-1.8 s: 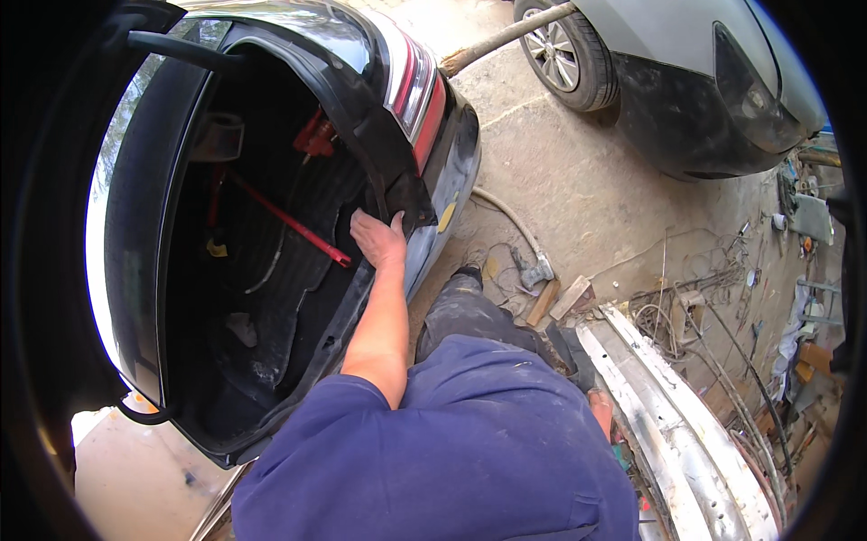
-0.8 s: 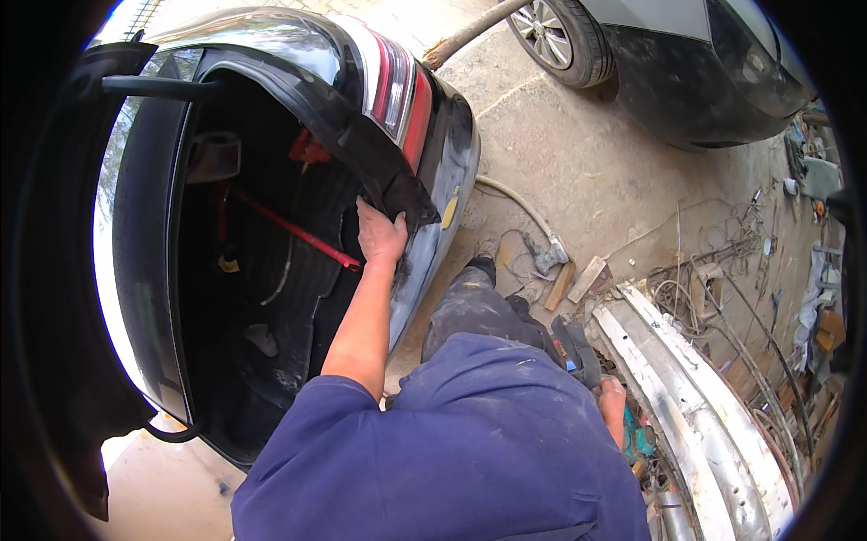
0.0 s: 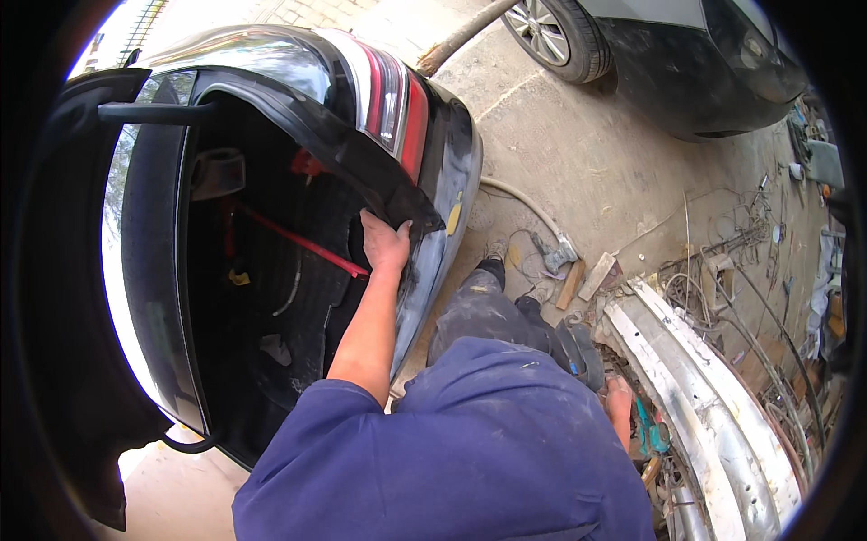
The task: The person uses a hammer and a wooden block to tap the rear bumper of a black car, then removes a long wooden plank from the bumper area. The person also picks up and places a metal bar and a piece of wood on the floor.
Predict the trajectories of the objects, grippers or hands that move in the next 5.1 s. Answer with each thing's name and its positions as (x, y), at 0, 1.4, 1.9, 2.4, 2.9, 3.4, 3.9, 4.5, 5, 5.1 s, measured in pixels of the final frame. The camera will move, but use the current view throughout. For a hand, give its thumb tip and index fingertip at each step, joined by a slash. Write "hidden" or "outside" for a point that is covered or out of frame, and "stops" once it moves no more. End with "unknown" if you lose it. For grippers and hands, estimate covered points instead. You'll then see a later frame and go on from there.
left hand: (407, 222)/(362, 210) (405, 224)/(364, 212) (397, 227)/(360, 214) (453, 232)/(421, 228) (500, 151)/(483, 136) (266, 54)/(241, 54) (263, 61)/(239, 68) stops
right hand: (610, 376)/(603, 375) (598, 368)/(591, 367) (615, 344)/(609, 347) (688, 254)/(681, 254) (703, 221)/(696, 224) (686, 165)/(680, 170) (605, 84)/(593, 83) (432, 94)/(414, 82) (433, 99)/(410, 91) (431, 96)/(410, 90)

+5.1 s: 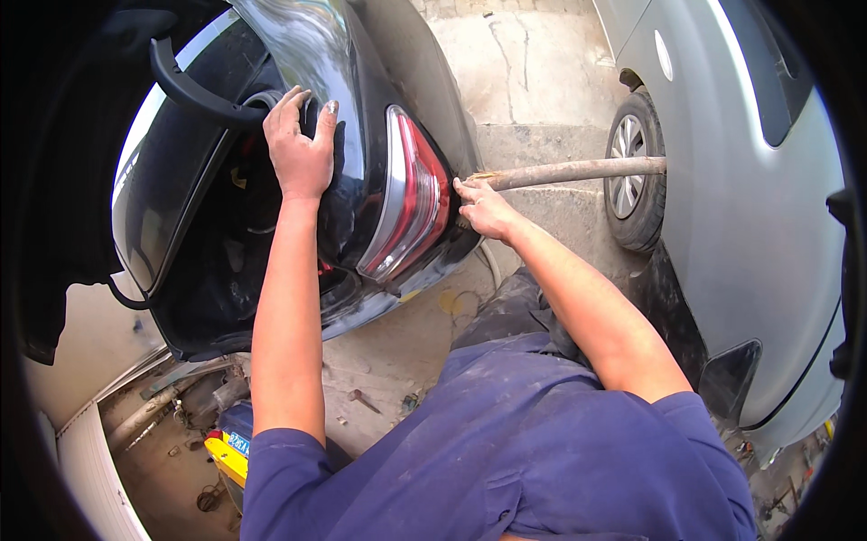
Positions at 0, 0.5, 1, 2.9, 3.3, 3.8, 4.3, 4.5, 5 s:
right hand: (461, 208)/(454, 181) (460, 200)/(458, 173) (582, 298)/(578, 288) (573, 454)/(571, 447) (583, 436)/(581, 433) (608, 472)/(605, 471) (614, 460)/(611, 453) (626, 462)/(626, 455) (642, 446)/(638, 440)

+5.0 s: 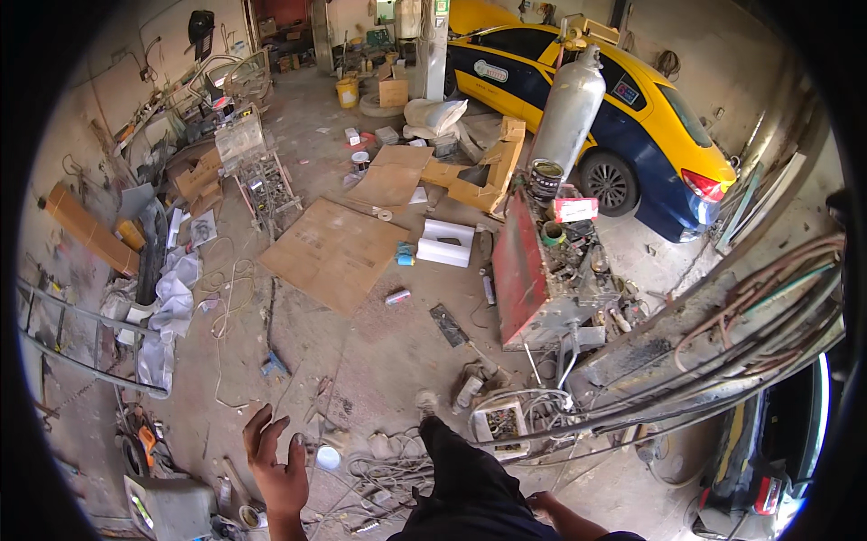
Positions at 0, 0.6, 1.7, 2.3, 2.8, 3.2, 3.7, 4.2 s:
left hand: (295, 444)/(286, 422) (313, 426)/(303, 423) (288, 244)/(284, 248) (267, 238)/(263, 248) (277, 159)/(273, 165) (283, 116)/(282, 117) (280, 139)/(277, 144) (288, 113)/(286, 117)
right hand: (520, 505)/(522, 502) (508, 372)/(508, 373) (436, 286)/(436, 291) (386, 171)/(386, 177) (391, 185)/(392, 188) (361, 144)/(360, 148) (364, 124)/(365, 128) (358, 119)/(357, 121)

